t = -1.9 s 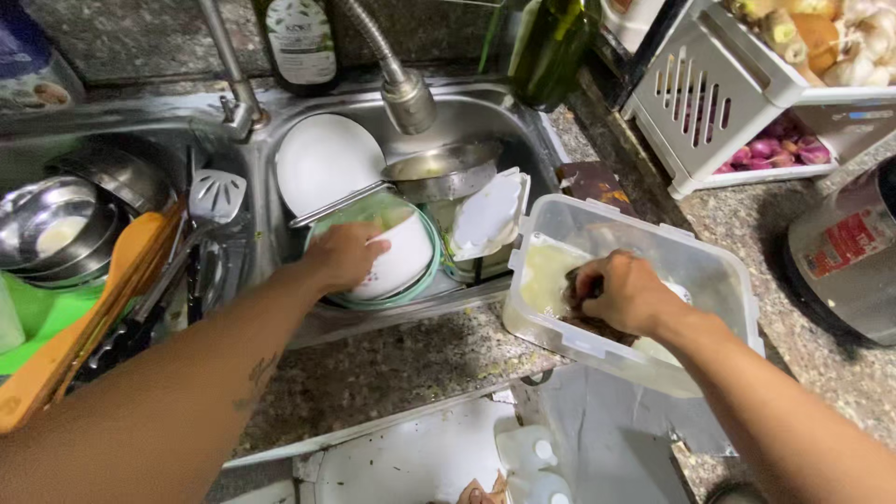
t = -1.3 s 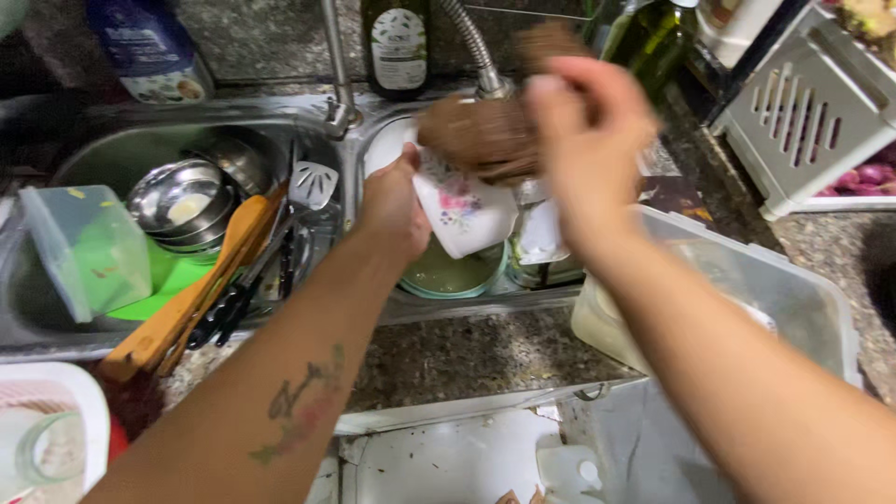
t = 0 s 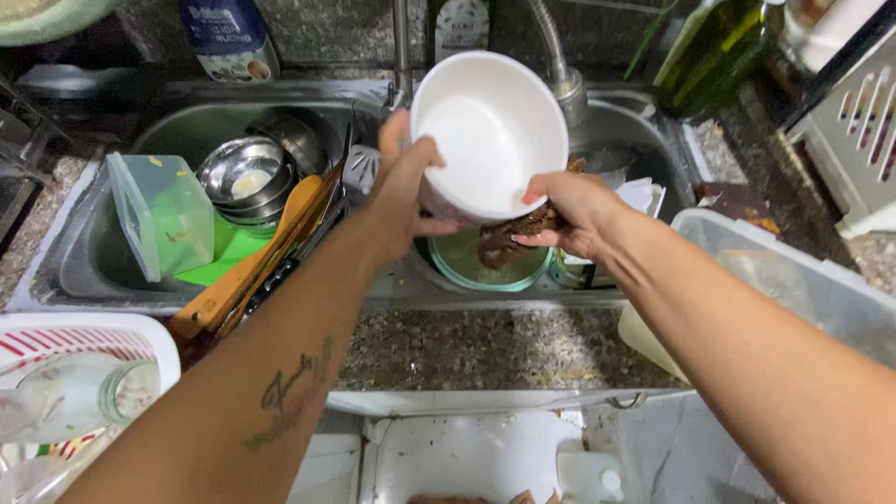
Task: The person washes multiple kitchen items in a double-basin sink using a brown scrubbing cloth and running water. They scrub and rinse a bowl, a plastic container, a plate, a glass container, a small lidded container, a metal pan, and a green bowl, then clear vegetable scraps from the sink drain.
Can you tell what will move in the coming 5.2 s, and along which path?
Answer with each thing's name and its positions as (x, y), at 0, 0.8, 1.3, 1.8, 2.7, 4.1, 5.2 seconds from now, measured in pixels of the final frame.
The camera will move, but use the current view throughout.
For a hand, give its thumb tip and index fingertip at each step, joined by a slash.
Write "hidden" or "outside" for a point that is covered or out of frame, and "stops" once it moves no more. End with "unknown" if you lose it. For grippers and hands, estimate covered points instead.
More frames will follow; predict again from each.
brown scrubbing cloth: (521, 231) (481, 208) (436, 227) (435, 168) (517, 168) (686, 317) (768, 265)
white bowl with pink flowers: (489, 136) (463, 183) (452, 172) (435, 193) (315, 175) (338, 184) (338, 184)
bunch of dark chopsticks: hidden hidden hidden hidden hidden (579, 280) (551, 203)
left hand: (443, 163)/(410, 123) (416, 149)/(418, 144) (400, 129)/(402, 123) (395, 135)/(403, 137) (274, 186)/(253, 166) (545, 273)/(512, 261) (514, 231)/(502, 249)
right hand: (523, 190)/(523, 190) (439, 209)/(436, 206) (427, 196)/(420, 165) (514, 219)/(457, 185) (543, 107)/(497, 134) (665, 303)/(726, 274) (792, 243)/(753, 228)

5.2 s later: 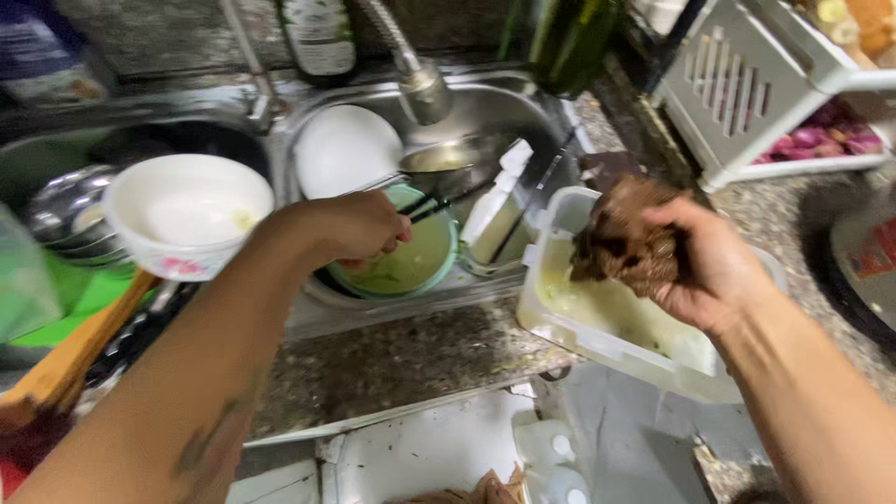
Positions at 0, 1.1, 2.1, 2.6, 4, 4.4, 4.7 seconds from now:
brown scrubbing cloth: (630, 238) (302, 233) (435, 133) (434, 169) (592, 291) (591, 286) (591, 282)
bunch of dark chopsticks: (437, 200) (282, 167) (292, 168) (82, 346) stops
left hand: (405, 233)/(397, 254) (343, 213)/(358, 210) (255, 272)/(260, 286) (182, 374)/(192, 384) (427, 286)/(417, 278) (435, 276)/(419, 269) (430, 238)/(414, 246)
right hand: (645, 215)/(615, 204) (354, 218)/(352, 211) (426, 109)/(417, 127) (447, 138)/(436, 142) (566, 280)/(610, 257) (565, 292)/(600, 263) (575, 296)/(629, 260)

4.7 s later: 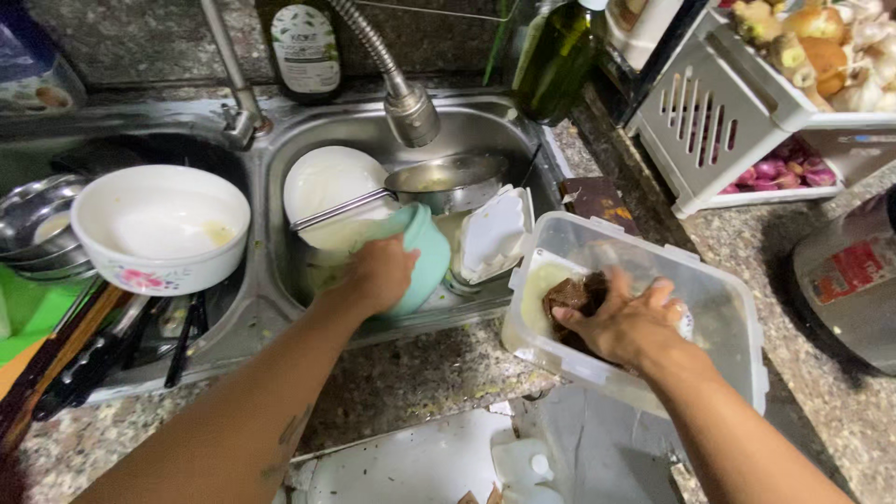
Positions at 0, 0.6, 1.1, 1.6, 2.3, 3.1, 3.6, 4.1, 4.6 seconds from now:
brown scrubbing cloth: (574, 301) (607, 218) (342, 280) (730, 340) (730, 340) (730, 340) (618, 277) (603, 275) (391, 208)
large clear plastic container: (633, 311) (633, 311) (633, 311) (628, 294) (733, 156) (501, 134) (255, 255) (296, 248) (344, 248)
mint green plastic bowl: (399, 259) (356, 200) (372, 256) (368, 295) (635, 268) (640, 273) stops
left hand: (416, 256)/(398, 264) (242, 197)/(294, 194) (386, 325)/(394, 313) (356, 392)/(381, 367) (613, 339)/(618, 335) (378, 179)/(340, 109) (191, 322)/(152, 287) (251, 277)/(168, 263) (294, 262)/(227, 243)
right hand: (558, 315)/(609, 279) (634, 212)/(627, 188) (441, 213)/(434, 161) (729, 330)/(737, 340) outside (666, 134)/(690, 148) (631, 259)/(619, 247) (612, 297)/(599, 263) (440, 197)/(433, 199)

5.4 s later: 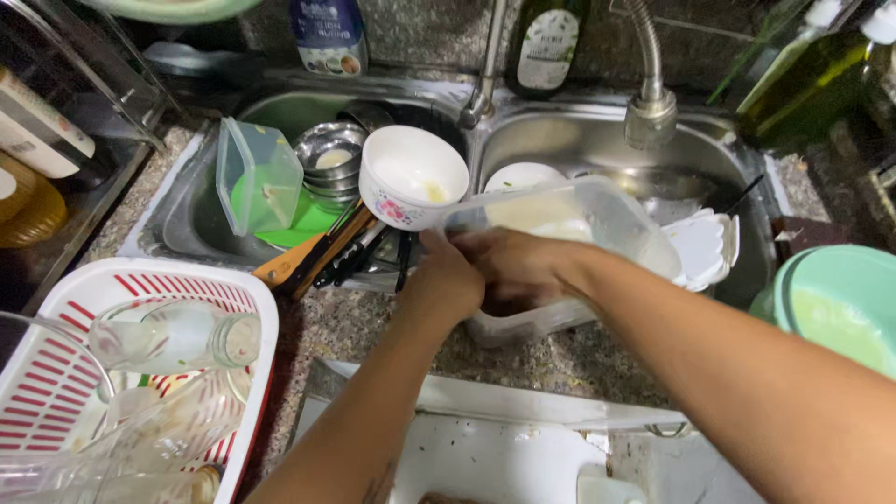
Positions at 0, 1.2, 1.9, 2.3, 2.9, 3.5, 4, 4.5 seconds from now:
brown scrubbing cloth: (501, 297) (492, 290) (581, 250) (537, 298) (502, 271) (544, 264) (607, 302) (500, 295)
large clear plastic container: (557, 259) (553, 260) (551, 257) (571, 270) (578, 260) (566, 270) (571, 270) (582, 273)
left hand: (470, 270)/(420, 244) (460, 231)/(436, 205) (463, 236)/(441, 197) (469, 229)/(459, 197) (474, 226)/(459, 209) (467, 238)/(458, 202) (466, 243)/(456, 201) (472, 213)/(465, 198)
right hand: (492, 278)/(489, 274) (503, 304)/(495, 293) (596, 276)/(583, 234) (574, 310)/(579, 304) (500, 277)/(500, 253) (543, 292)/(576, 275) (608, 314)/(602, 311) (484, 284)/(482, 270)

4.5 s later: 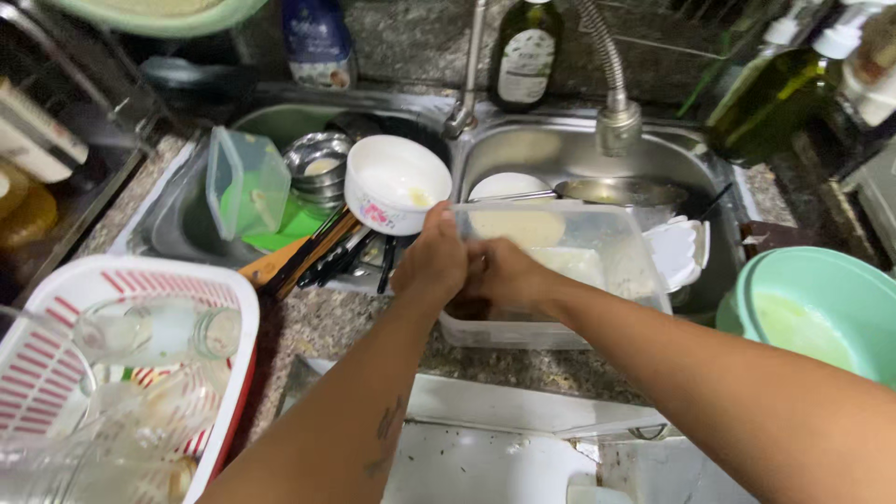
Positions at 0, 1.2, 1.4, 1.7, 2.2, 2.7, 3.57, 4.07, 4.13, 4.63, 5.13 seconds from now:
brown scrubbing cloth: (472, 291) (485, 281) (487, 266) (541, 257) (507, 288) (515, 299) (601, 158) (568, 281) (579, 256) (645, 278) (874, 270)
large clear plastic container: (553, 273) (544, 272) (546, 268) (545, 264) (545, 266) (564, 278) (535, 240) (525, 203) (507, 214) (366, 149) (290, 116)
left hand: (448, 215)/(443, 202) (452, 253)/(440, 208) (454, 246)/(442, 201) (456, 243)/(441, 201) (453, 238)/(440, 202) (487, 262)/(472, 209) (540, 141)/(522, 208) (554, 221)/(520, 249) (536, 226)/(506, 251) (254, 177)/(316, 186) (227, 116)/(249, 148)
right hand: (460, 283)/(459, 270) (512, 318)/(491, 293) (499, 311)/(500, 281) (517, 299)/(562, 261) (524, 314)/(513, 298) (524, 349)/(513, 306) (598, 170)/(597, 162) (573, 221)/(540, 218) (580, 228)/(551, 221) (672, 252)/(643, 244) outside/(885, 236)

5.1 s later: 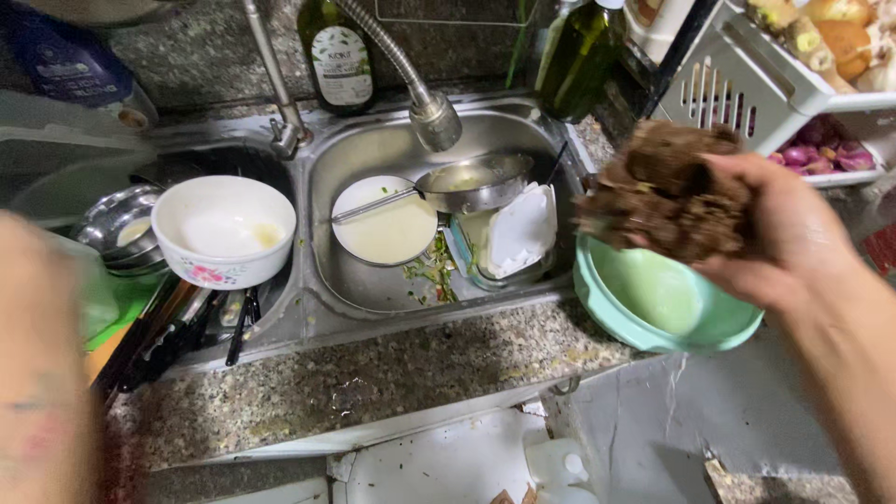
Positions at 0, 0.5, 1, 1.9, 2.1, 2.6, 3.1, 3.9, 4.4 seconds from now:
brown scrubbing cloth: (665, 192) (645, 298) (636, 294) (394, 233) (411, 176) (406, 162) (462, 223) (462, 245) (499, 264)
large clear plastic container: (63, 175) hidden hidden (23, 195) stops
white plate: (384, 220) (371, 221) (374, 243) (371, 192) (414, 224) (421, 225) (363, 196) (377, 214) (150, 91)
left hand: outside/(4, 231) (373, 252)/(357, 265) (375, 240)/(366, 258) (354, 237)/(320, 178) (390, 255)/(369, 195) (393, 256)/(359, 190) (353, 244)/(343, 235) (332, 257)/(314, 254) (94, 79)/(101, 62)
right hand: (708, 165)/(667, 160) (647, 276)/(678, 235) (623, 297)/(627, 275) (405, 243)/(396, 236) (409, 191)/(397, 161) (399, 190)/(390, 185) (480, 189)/(461, 199) (435, 198)/(425, 208) (493, 243)/(479, 249)

